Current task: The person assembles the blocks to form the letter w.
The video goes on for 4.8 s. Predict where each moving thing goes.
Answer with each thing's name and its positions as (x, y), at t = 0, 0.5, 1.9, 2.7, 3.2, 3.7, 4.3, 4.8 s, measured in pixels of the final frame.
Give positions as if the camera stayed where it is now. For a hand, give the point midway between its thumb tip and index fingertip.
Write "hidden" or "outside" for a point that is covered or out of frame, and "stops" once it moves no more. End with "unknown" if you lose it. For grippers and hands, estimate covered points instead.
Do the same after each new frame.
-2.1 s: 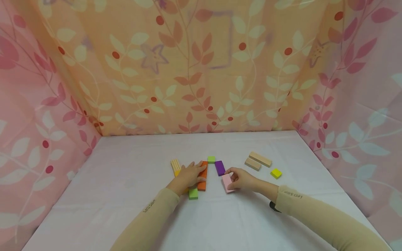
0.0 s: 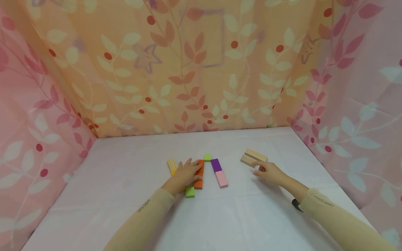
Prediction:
yellow square block: (271, 169) (271, 169) (270, 171) (248, 182) (235, 190) stops
right hand: (252, 169) (271, 165) (271, 172) (248, 186) (234, 193) (231, 191) (242, 175) (263, 158)

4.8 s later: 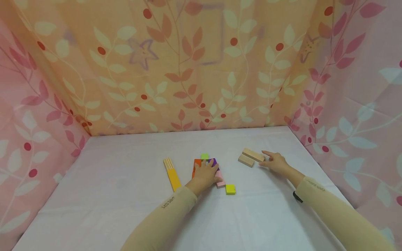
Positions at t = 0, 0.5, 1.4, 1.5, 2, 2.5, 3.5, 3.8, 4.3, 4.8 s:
long plain wooden block: (254, 155) (254, 155) (254, 156) (255, 162) (239, 172) (240, 172) (239, 176) stops
short plain wooden block: (246, 160) (246, 160) (246, 160) (246, 160) (246, 160) (246, 160) (246, 160) (246, 160) (248, 157) (248, 151)
right hand: (261, 158) (260, 159) (261, 150) (255, 153) (238, 162) (237, 167) (239, 166) (248, 157) (251, 159) (252, 147)

